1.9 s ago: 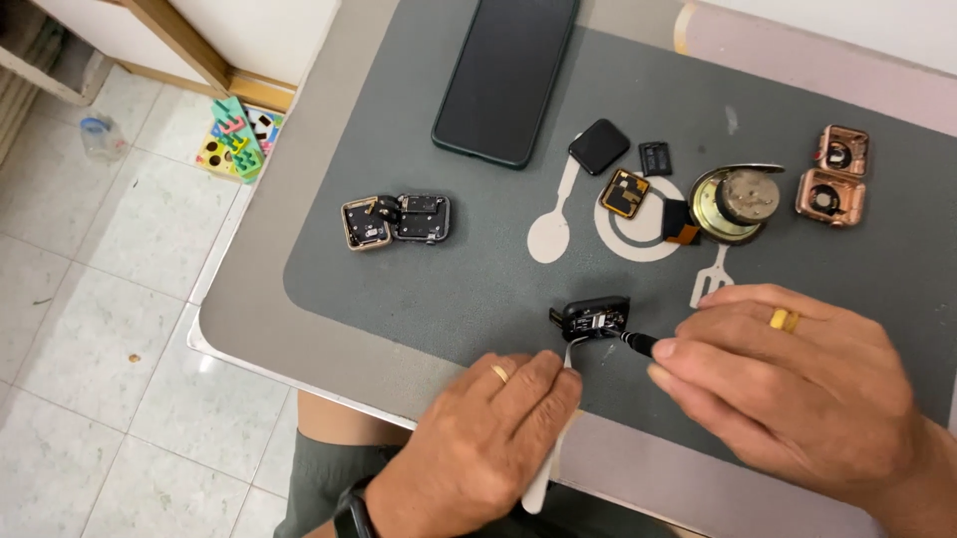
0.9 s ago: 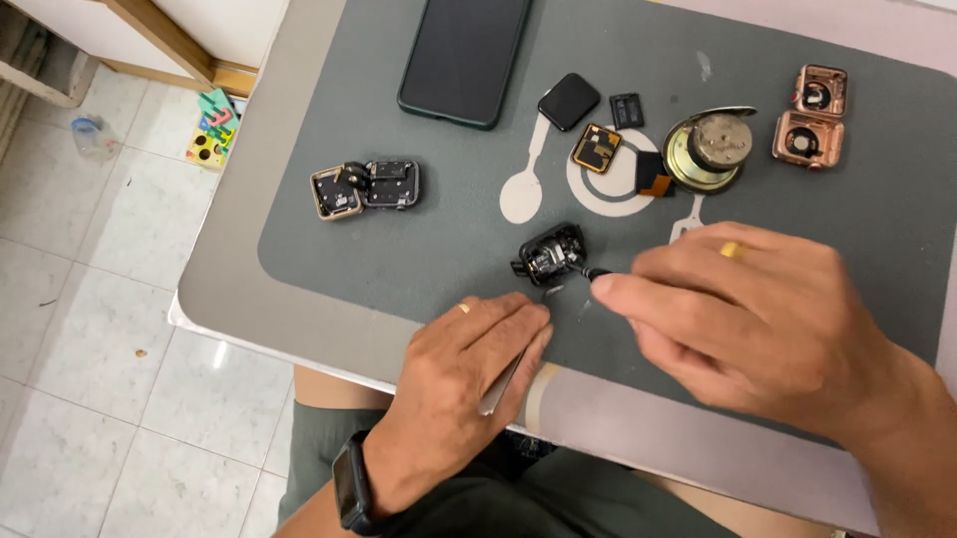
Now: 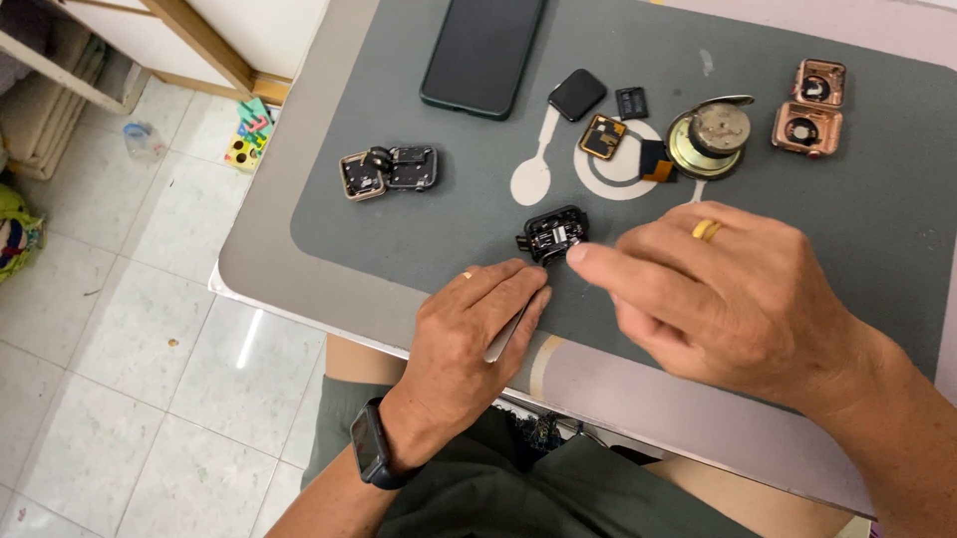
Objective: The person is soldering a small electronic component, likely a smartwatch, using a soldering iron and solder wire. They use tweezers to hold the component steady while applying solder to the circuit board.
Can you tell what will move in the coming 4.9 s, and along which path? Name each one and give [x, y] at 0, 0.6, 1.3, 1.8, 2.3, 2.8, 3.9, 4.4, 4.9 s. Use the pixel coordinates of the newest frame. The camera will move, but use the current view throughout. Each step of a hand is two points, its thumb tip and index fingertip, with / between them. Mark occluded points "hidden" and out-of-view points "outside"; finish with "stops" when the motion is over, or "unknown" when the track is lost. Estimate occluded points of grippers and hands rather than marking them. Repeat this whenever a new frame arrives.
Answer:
black precision screwdriver: hidden hidden [569, 258] [571, 263] [568, 261] [599, 270] hidden [611, 277] [610, 278]
right hand: [629, 252]/[588, 253] [615, 259]/[574, 258] [627, 277]/[573, 265] [602, 281]/[575, 275] [597, 268]/[576, 262] [599, 278]/[599, 248] [609, 275]/[581, 256] [601, 275]/[596, 243] [610, 277]/[601, 248]

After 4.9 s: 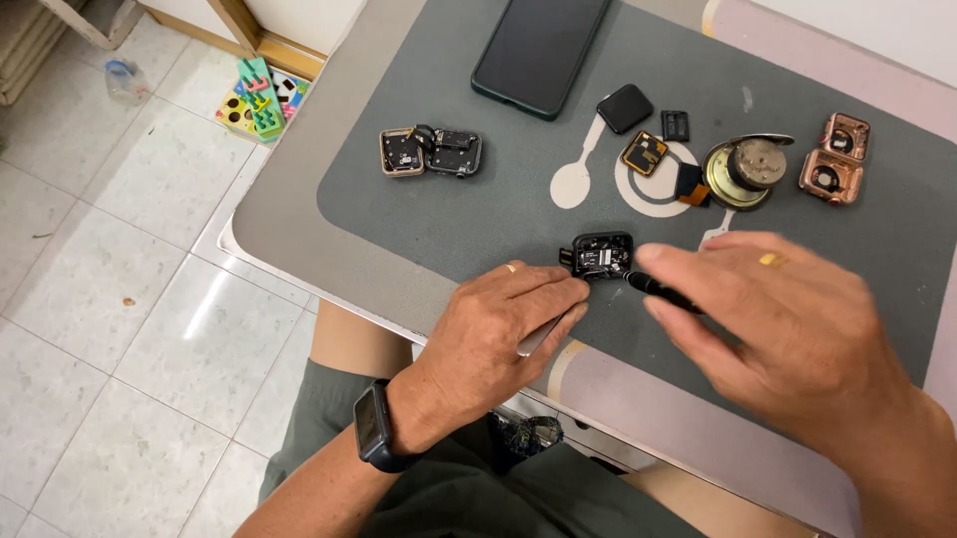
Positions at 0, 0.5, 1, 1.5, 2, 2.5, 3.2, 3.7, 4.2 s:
black precision screwdriver: [658, 288] [630, 282] [667, 289] [634, 283] [662, 287] [655, 287] [666, 287] [647, 286] [638, 286]

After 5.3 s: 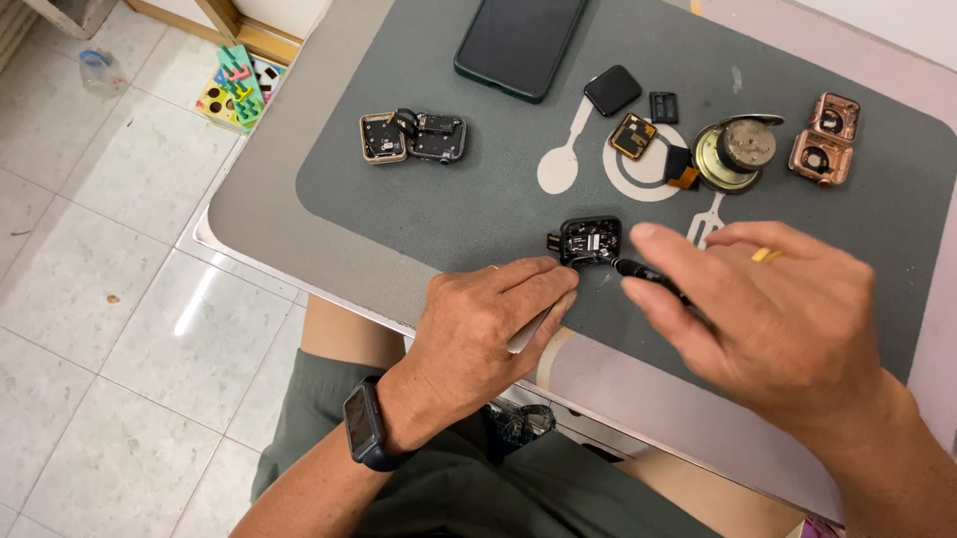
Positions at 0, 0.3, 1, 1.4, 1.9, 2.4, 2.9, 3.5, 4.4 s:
black precision screwdriver: [648, 275] [624, 274] [663, 275] [652, 276] [660, 271] [646, 272] [655, 273] [650, 271] [632, 273]
right hand: [630, 274]/[647, 240] [636, 285]/[630, 241] [646, 270]/[660, 215] [638, 276]/[648, 237] [654, 274]/[675, 282] [652, 268]/[637, 241] [647, 271]/[639, 240] [637, 273]/[641, 240] [637, 275]/[637, 243]

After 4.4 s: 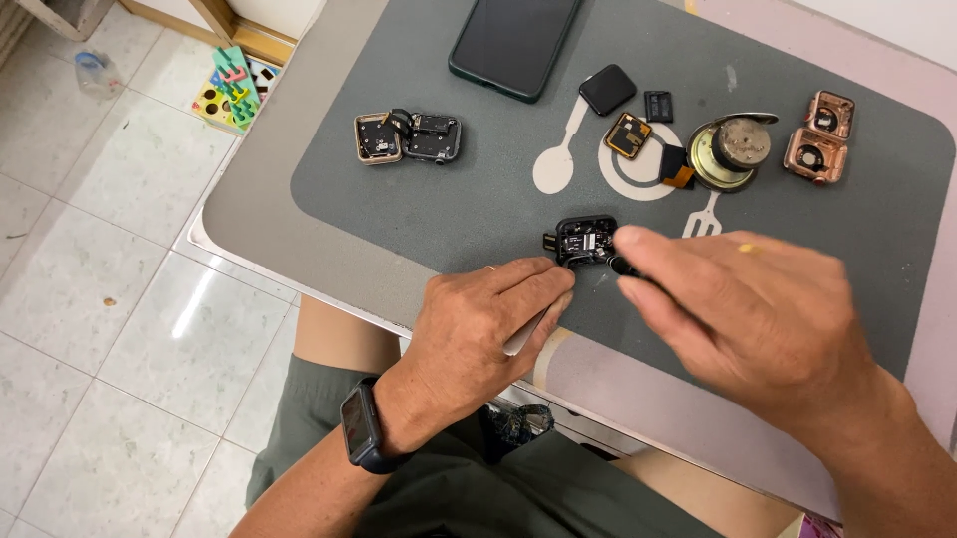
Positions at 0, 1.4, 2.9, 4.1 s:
black precision screwdriver: [627, 269] [671, 276] [640, 276] [652, 266]
curved metal tweezers: [525, 330] [525, 332] [550, 330] [551, 351]
right hand: [631, 271]/[631, 239] [620, 279]/[683, 182] [662, 307]/[668, 286] [664, 279]/[651, 237]

